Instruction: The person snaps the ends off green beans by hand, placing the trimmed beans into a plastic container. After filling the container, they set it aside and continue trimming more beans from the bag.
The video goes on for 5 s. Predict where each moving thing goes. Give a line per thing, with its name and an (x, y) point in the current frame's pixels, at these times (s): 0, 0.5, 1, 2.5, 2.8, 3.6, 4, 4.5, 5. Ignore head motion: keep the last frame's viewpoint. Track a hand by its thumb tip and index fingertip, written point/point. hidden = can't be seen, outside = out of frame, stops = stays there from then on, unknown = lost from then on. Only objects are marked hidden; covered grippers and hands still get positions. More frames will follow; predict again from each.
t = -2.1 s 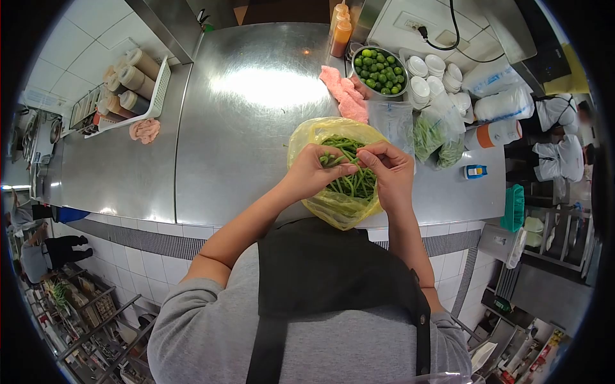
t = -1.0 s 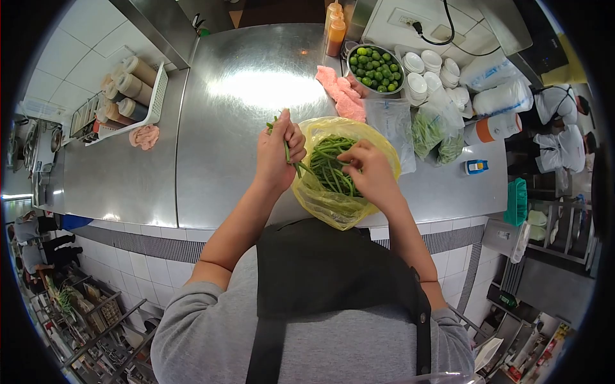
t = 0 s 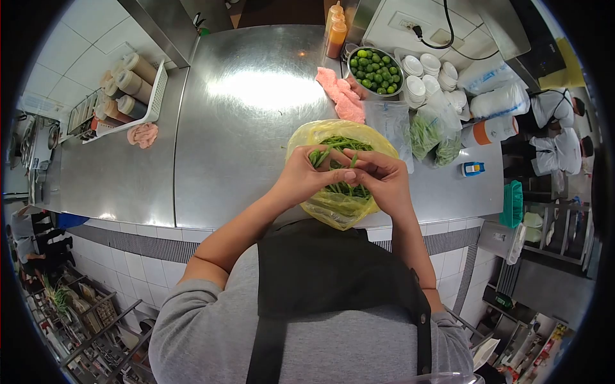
bunch of green beans: (318, 158) (320, 162) (305, 151) (303, 154) (306, 156) (306, 158) (288, 142) (287, 146) (315, 160)
left hand: (350, 178)/(346, 168) (349, 177)/(344, 174) (337, 164)/(333, 165) (316, 133)/(315, 153) (337, 160)/(335, 161) (336, 165)/(330, 166) (313, 133)/(314, 135) (296, 123)/(289, 147) (337, 160)/(334, 156)
right hand: (351, 172)/(348, 157) (357, 160)/(348, 154) (353, 164)/(355, 169) (346, 161)/(348, 154) (349, 170)/(352, 162) (352, 159)/(358, 164) (340, 168)/(334, 173) (319, 157)/(327, 156) (346, 155)/(346, 155)

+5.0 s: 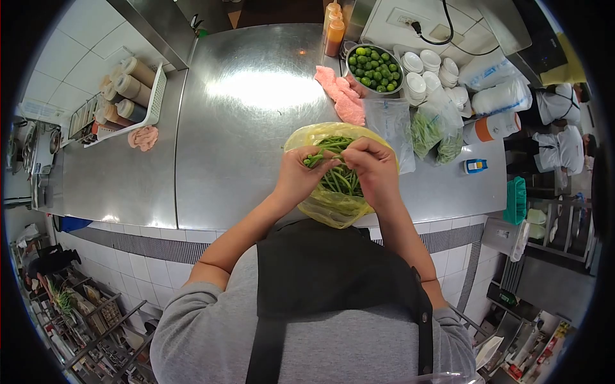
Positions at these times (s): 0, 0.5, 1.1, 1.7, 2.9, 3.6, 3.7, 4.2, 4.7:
bunch of green beans: (313, 160) (290, 145) (287, 148) (314, 159) (292, 147) (290, 146) (310, 155) (316, 157) (291, 143)
left hand: (336, 161)/(333, 156) (315, 137)/(319, 141) (292, 124)/(295, 144) (340, 164)/(337, 156) (302, 132)/(308, 140) (316, 142)/(316, 153) (330, 155)/(328, 154) (339, 164)/(338, 154) (326, 142)/(325, 135)
right hand: (345, 155)/(345, 155) (326, 178)/(327, 166) (336, 163)/(331, 152) (341, 159)/(347, 154) (342, 172)/(345, 167) (347, 155)/(346, 152) (350, 160)/(347, 155) (354, 162)/(358, 157) (336, 180)/(338, 156)

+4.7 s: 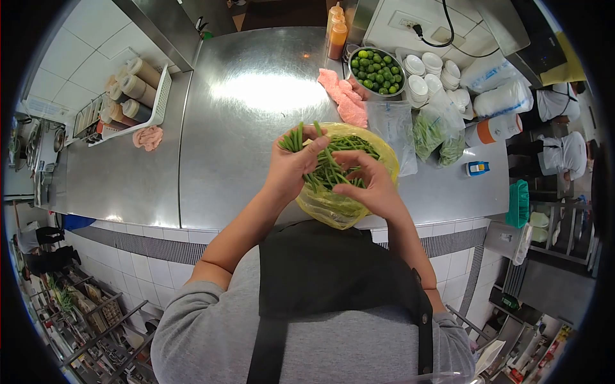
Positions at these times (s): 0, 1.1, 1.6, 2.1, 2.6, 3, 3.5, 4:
bunch of green beans: (293, 143) (289, 144) (320, 160) (284, 141) (287, 144) (292, 146) (322, 163) (294, 144)
left hand: (327, 142)/(327, 135) (304, 129)/(312, 146) (340, 161)/(341, 154) (309, 132)/(309, 129) (295, 124)/(304, 125) (308, 134)/(310, 149) (345, 171)/(341, 165) (321, 140)/(320, 139)
right hand: (338, 180)/(340, 156) (329, 147)/(330, 143) (357, 161)/(355, 161) (325, 178)/(330, 173) (346, 159)/(350, 158) (340, 157)/(336, 144) (350, 153)/(349, 145) (343, 162)/(339, 156)

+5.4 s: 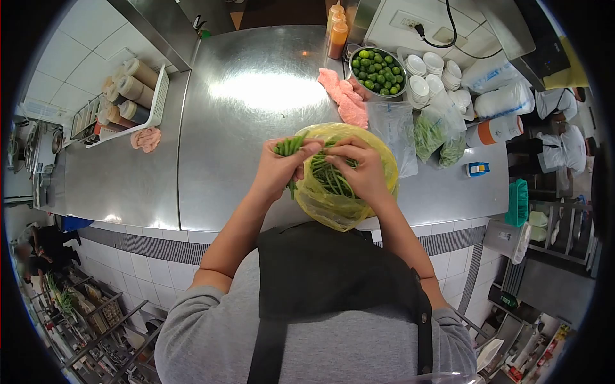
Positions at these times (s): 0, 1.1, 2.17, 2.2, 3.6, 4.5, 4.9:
bunch of green beans: (289, 149) (317, 165) (287, 143) (287, 143) (326, 169) (281, 144) (275, 142)
left hand: (317, 146)/(318, 150) (339, 173)/(331, 171) (302, 130)/(308, 129) (303, 131)/(309, 129) (349, 177)/(350, 168) (302, 132)/(304, 128) (290, 125)/(293, 121)
right hand: (332, 160)/(329, 151) (353, 170)/(355, 166) (327, 184)/(328, 176) (325, 184)/(326, 178) (358, 164)/(358, 163) (338, 179)/(347, 183) (351, 166)/(347, 170)

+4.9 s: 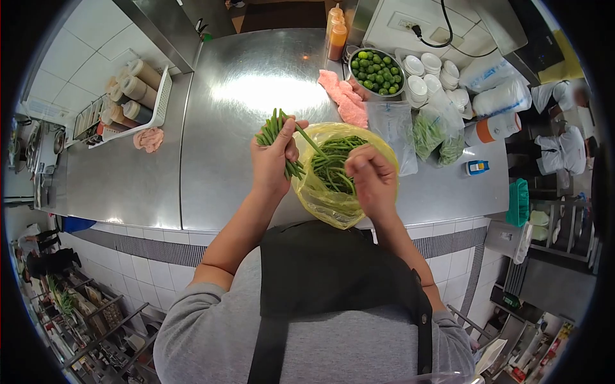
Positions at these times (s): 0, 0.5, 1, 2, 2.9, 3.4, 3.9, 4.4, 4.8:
bunch of green beans: (277, 137) (283, 149) (312, 154) (288, 141) (294, 148) (311, 156) (309, 155) (284, 138) (280, 143)
left hand: (291, 121)/(294, 118) (291, 127)/(294, 134) (339, 160)/(337, 156) (313, 136)/(310, 132) (318, 144)/(315, 155) (337, 162)/(334, 159) (337, 160)/(333, 157) (304, 129)/(303, 125) (287, 123)/(287, 130)
right hand: (351, 160)/(347, 164) (322, 167)/(320, 159) (344, 151)/(347, 148) (323, 188)/(328, 182) (348, 162)/(352, 158) (347, 158)/(350, 155) (351, 154)/(349, 157) (327, 176)/(329, 172) (336, 169)/(330, 162)

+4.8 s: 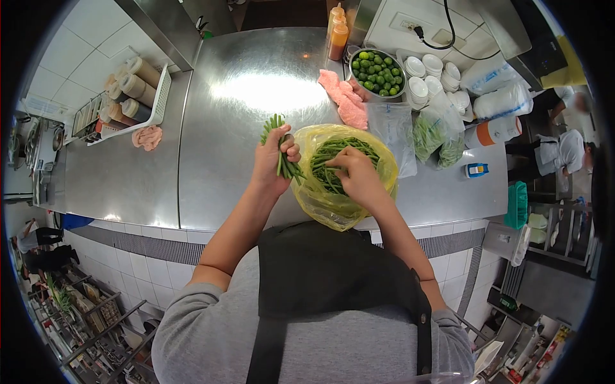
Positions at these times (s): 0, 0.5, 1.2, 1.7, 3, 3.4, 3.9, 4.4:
bunch of green beans: (279, 144) (291, 145) (314, 158) (285, 139) (309, 152) (310, 155) (311, 152) (287, 141)
left hand: (286, 124)/(286, 131) (319, 145)/(317, 139) (337, 165)/(333, 161) (305, 131)/(306, 128) (337, 160)/(332, 153) (334, 162)/(330, 154) (336, 158)/(330, 156) (306, 135)/(305, 132)
right hand: (335, 171)/(329, 164) (335, 153)/(336, 150) (343, 158)/(344, 160) (335, 168)/(330, 163) (342, 153)/(342, 143) (339, 167)/(342, 152) (344, 154)/(347, 150) (330, 184)/(328, 182)

